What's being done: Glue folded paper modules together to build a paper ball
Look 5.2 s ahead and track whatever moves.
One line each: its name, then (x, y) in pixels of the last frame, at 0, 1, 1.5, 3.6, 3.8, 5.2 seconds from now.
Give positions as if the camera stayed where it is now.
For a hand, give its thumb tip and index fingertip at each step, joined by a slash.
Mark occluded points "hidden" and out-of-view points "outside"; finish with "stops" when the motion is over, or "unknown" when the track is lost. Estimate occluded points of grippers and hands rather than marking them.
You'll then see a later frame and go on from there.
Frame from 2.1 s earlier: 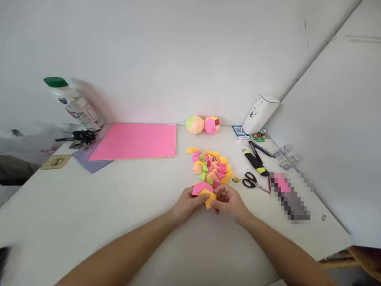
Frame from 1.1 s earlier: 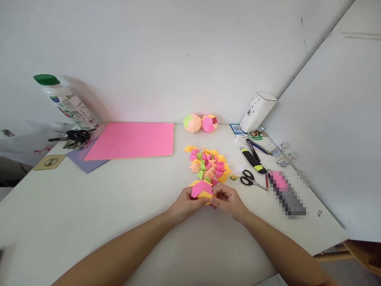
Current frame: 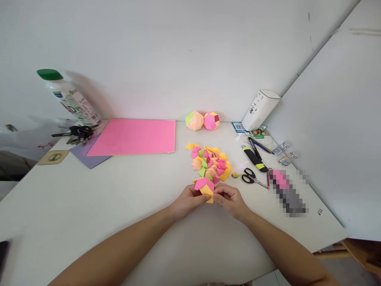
partly built pink and yellow paper ball: (205, 189) (200, 183) (197, 183) hidden (198, 183) (199, 184)
small white glue bottle: (236, 171) (226, 185) (218, 189) (218, 192) (222, 193) hidden
left hand: (210, 195)/(214, 195) (203, 183)/(205, 185) (202, 183)/(204, 186) unknown
right hand: (213, 196)/(214, 199) (225, 187)/(221, 177) (224, 193)/(215, 183) (226, 194)/(215, 186) (224, 194)/(217, 187) (223, 183)/(220, 173)

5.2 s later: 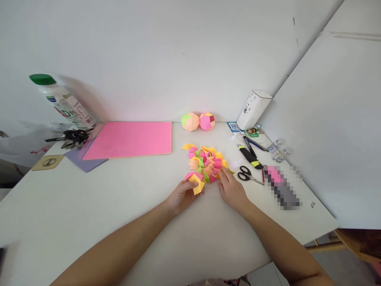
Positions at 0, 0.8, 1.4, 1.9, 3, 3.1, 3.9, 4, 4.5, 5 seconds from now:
partly built pink and yellow paper ball: (195, 183) (197, 183) (198, 184) (198, 184) (199, 184) (200, 184) (201, 186) (202, 186) (204, 187) (204, 185)
yellow folded paper module: hidden (213, 187) (212, 187) (211, 187) (209, 190) stops
left hand: (200, 183)/(202, 184) (202, 184)/(207, 181) (204, 184)/(205, 184) (204, 184)/(207, 182) (205, 186)/(209, 183) (205, 187)/(207, 186) (207, 191)/(209, 192) (208, 192)/(210, 193) (210, 199)/(211, 199) (210, 195)/(210, 192)
right hand: (220, 181)/(216, 172) (216, 186)/(215, 184) (215, 187)/(215, 184) (214, 187)/(214, 185) (212, 190)/(212, 188) stops

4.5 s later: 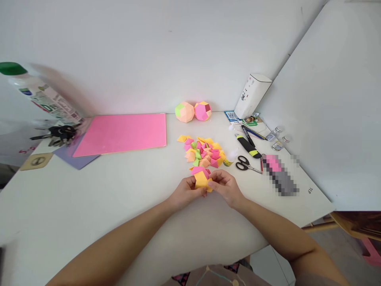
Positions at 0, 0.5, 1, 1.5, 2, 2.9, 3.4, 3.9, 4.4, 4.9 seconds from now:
partly built pink and yellow paper ball: (201, 178) (202, 176) (199, 176) (196, 173) (195, 173) (196, 175) stops
small white glue bottle: (230, 159) (230, 159) (230, 159) (228, 160) (217, 176) (218, 175) (217, 176) (216, 178) (216, 179) (217, 174)
left hand: (208, 190)/(208, 190) (208, 186)/(208, 183) (203, 181)/(199, 183) (198, 175)/(197, 179) (197, 175)/(202, 173) (198, 179)/(201, 179) stops
right hand: (209, 183)/(211, 179) (209, 182)/(211, 179) (234, 169)/(230, 166) (225, 166)/(227, 156) (225, 181)/(215, 172) (225, 178)/(215, 170) (225, 179)/(213, 172) (225, 180)/(214, 174) (225, 179)/(214, 174) (225, 178)/(214, 169)

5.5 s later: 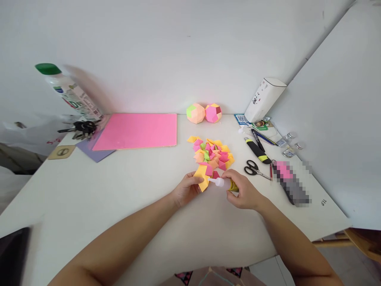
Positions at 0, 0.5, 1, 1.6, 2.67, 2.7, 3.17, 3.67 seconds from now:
small white glue bottle: (225, 184) (253, 162) (242, 159) stops
right hand: (231, 192)/(222, 181) (252, 167)/(252, 157) (234, 163)/(244, 155) (242, 170)/(242, 157) (230, 172)/(224, 163) (230, 171)/(224, 163) (233, 171)/(227, 165) (228, 179)/(232, 182)

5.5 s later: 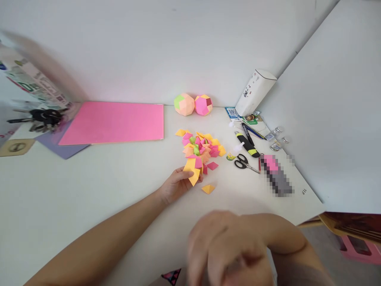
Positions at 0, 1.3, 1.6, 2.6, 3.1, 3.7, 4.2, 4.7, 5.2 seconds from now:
small white glue bottle: (235, 152) (235, 152) (235, 152) (221, 169) (221, 167) (221, 172) (221, 170) (221, 171) (225, 172)
yellow folded paper module: (208, 188) (208, 177) stops
right hand: (212, 248)/(216, 249) (207, 181)/(209, 184) (231, 165)/(233, 165) (230, 169)/(220, 163) (229, 168)/(220, 161) (229, 172)/(219, 165) (228, 175)/(218, 165) (226, 176)/(217, 167) (223, 179)/(222, 169)

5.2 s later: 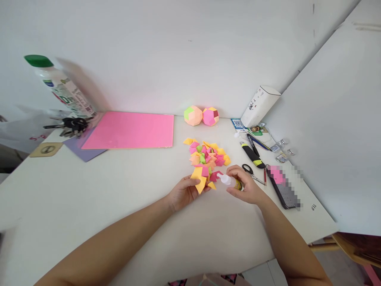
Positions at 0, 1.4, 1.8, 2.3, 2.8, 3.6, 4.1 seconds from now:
small white glue bottle: (230, 182) (240, 164) stops
left hand: (201, 180)/(207, 178) (202, 183)/(208, 179) (202, 183)/(207, 177) (202, 182)/(206, 179) (204, 185)/(208, 182) (206, 187)/(209, 186) (207, 189)/(210, 187)
right hand: (228, 188)/(227, 178) (232, 168)/(242, 156) (244, 171)/(256, 155) (216, 196)/(212, 190) (219, 186)/(217, 189) (218, 186)/(217, 192) (217, 187)/(216, 195)

